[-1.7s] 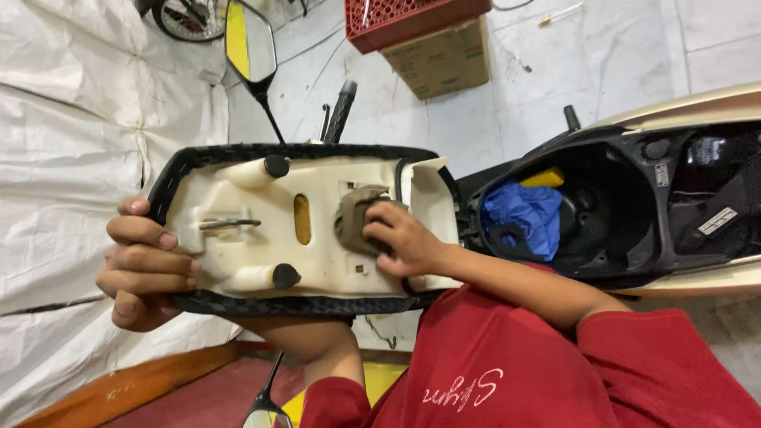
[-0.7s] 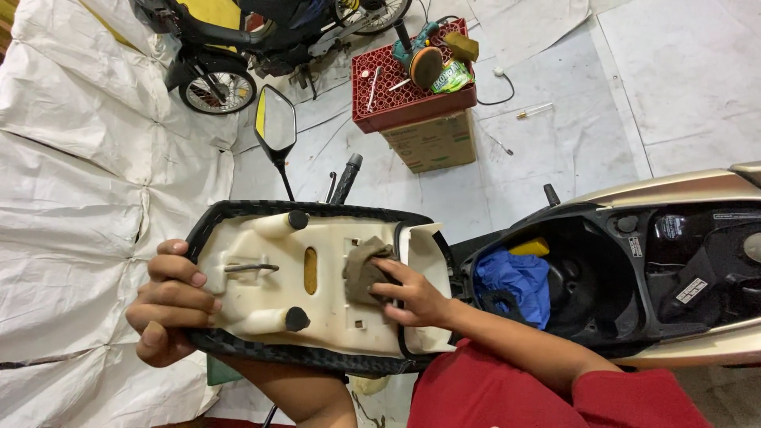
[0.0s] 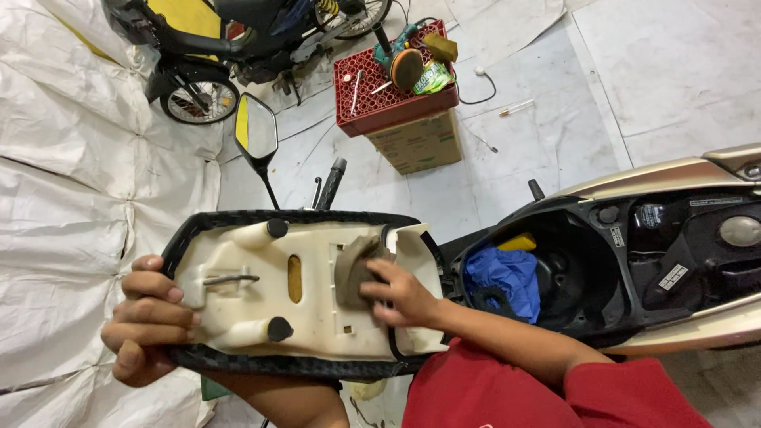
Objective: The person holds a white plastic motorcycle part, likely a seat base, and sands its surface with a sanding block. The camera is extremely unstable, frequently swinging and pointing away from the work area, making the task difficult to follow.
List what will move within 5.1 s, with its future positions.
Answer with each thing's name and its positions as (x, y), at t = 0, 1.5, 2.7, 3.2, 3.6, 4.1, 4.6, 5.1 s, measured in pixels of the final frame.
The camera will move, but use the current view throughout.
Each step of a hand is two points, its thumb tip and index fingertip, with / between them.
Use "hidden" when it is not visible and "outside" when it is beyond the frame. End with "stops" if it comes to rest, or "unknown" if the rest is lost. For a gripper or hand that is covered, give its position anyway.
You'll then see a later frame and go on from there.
brown sandpaper-wrapped sanding block: (360, 271) (364, 280) (377, 292) (371, 277) (372, 280) (370, 267) (371, 265) (371, 276)
right hand: (379, 310)/(365, 293) (371, 310)/(363, 279) (377, 330)/(368, 285) (373, 306)/(366, 264) (375, 310)/(367, 272) (374, 301)/(367, 265) (375, 301)/(369, 267) (378, 311)/(367, 276)

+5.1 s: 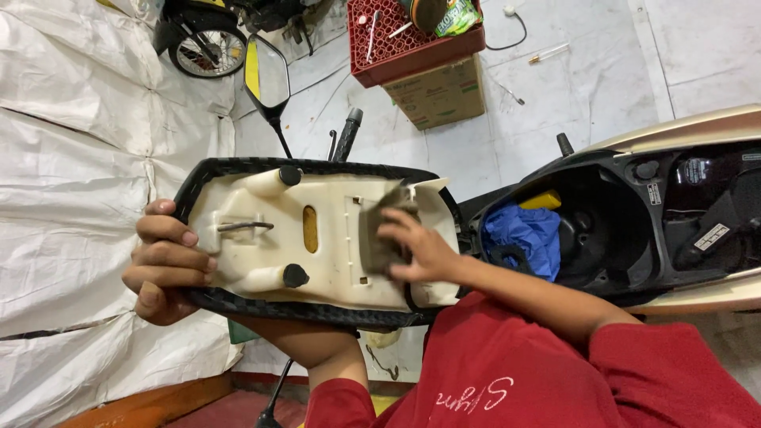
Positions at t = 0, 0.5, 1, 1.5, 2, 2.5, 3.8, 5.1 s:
right hand: (392, 268)/(381, 233) (393, 274)/(380, 246) (398, 269)/(385, 239) (396, 256)/(386, 225) (392, 261)/(379, 232) (388, 271)/(374, 243) (390, 267)/(379, 239) (380, 256)/(375, 225)

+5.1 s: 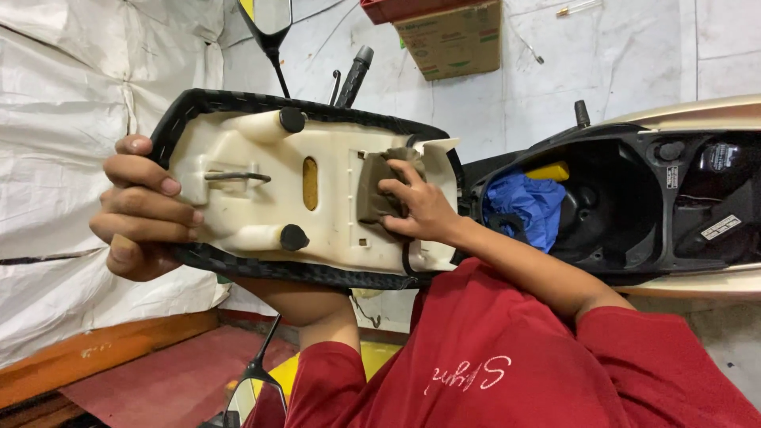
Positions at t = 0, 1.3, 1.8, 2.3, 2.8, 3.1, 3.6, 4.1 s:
motorcycle seat with white plastic base: (310, 190) (302, 192) (299, 190) (297, 189) (294, 188) (293, 191) stops
brown sandpaper-wrapped sanding block: (384, 189) (373, 189) (373, 190) (372, 187) (363, 189) (368, 189) (372, 189) (374, 195)
left hand: (122, 241)/(191, 234) (114, 246)/(188, 241) (116, 242)/(192, 236) (118, 243)/(190, 235) (113, 242)/(185, 233) (112, 245)/(188, 236) (107, 256)/(187, 242) (113, 247)/(192, 240)
right hand: (385, 219)/(383, 185) (380, 220)/(372, 190) (378, 221)/(370, 192) (377, 217)/(369, 188) (373, 221)/(364, 191) (375, 221)/(368, 192) stops

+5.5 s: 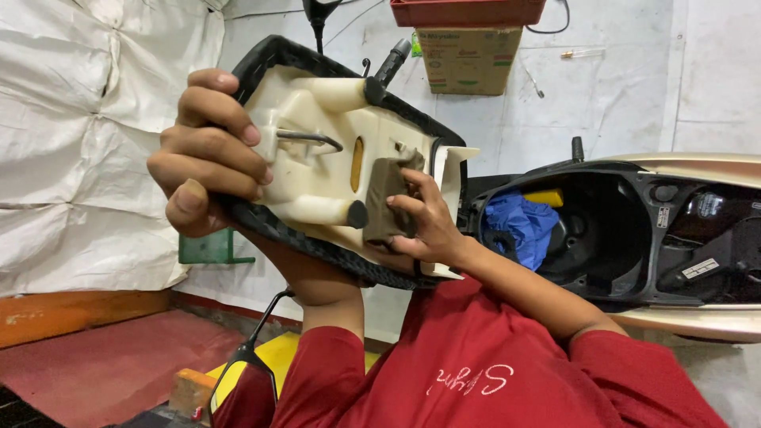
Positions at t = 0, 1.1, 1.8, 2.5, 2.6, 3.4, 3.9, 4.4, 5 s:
motorcycle seat with white plastic base: (340, 164) (282, 98) (334, 155) (380, 182) (377, 179) (362, 164) (347, 165) (351, 170) (346, 178)
brown sandpaper-wrapped sanding block: (390, 200) (375, 165) (381, 170) (379, 220) (380, 218) (399, 199) (401, 189) (394, 200) (392, 183)
left hand: (194, 190)/(262, 190) (154, 155)/(242, 170) (175, 185)/(251, 181) (206, 197)/(270, 198) (200, 187)/(264, 193) (184, 191)/(257, 192) (172, 180)/(250, 189) (173, 192)/(248, 195) (167, 193)/(247, 196)
right hand: (392, 235)/(394, 197) (367, 207)/(382, 158) (375, 215)/(384, 164) (376, 260)/(381, 212) (375, 255)/(380, 214) (398, 227)/(401, 191) (403, 220)/(406, 181) (391, 237)/(402, 192) (374, 228)/(388, 178)

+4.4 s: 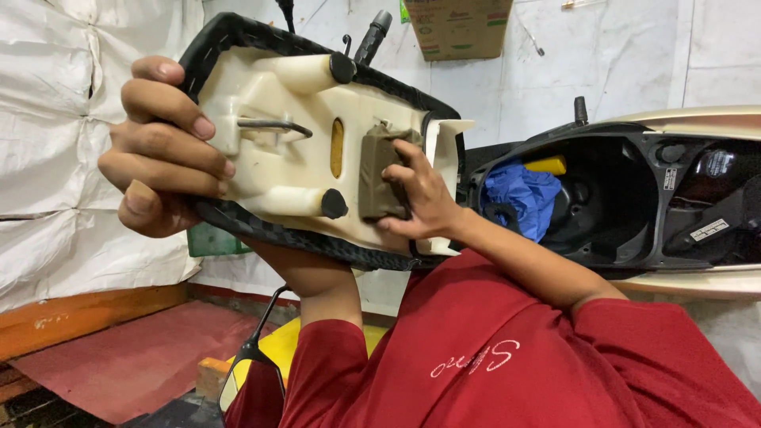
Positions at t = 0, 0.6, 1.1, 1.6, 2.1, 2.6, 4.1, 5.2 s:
motorcycle seat with white plastic base: (326, 149) (319, 158) (323, 164) (323, 165) (320, 163) (319, 162) (319, 171) (314, 166)
brown sandpaper-wrapped sanding block: (384, 176) (380, 159) (378, 157) (378, 169) (385, 198) (395, 182) (386, 202) (400, 180)
right hand: (385, 214)/(392, 167) (367, 206)/(375, 153) (365, 198)/(376, 140) (365, 210)/(367, 154) (378, 230)/(375, 183) (384, 221)/(379, 176) (387, 238)/(371, 202) (394, 222)/(383, 181)

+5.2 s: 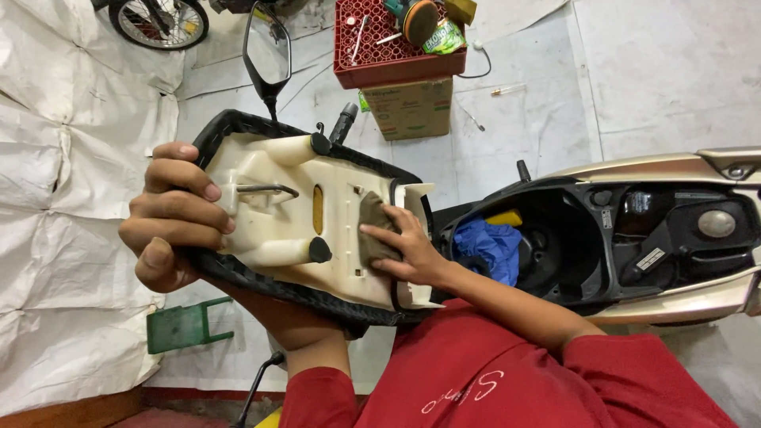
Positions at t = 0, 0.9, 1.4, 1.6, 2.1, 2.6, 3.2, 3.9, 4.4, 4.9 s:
right hand: (377, 270)/(363, 233) (371, 271)/(357, 231) (373, 266)/(358, 228) (380, 250)/(369, 212) (384, 241)/(372, 205) (389, 249)/(365, 227) (394, 226)/(380, 217) (392, 258)/(375, 244) (390, 267)/(378, 225) (384, 279)/(383, 215)

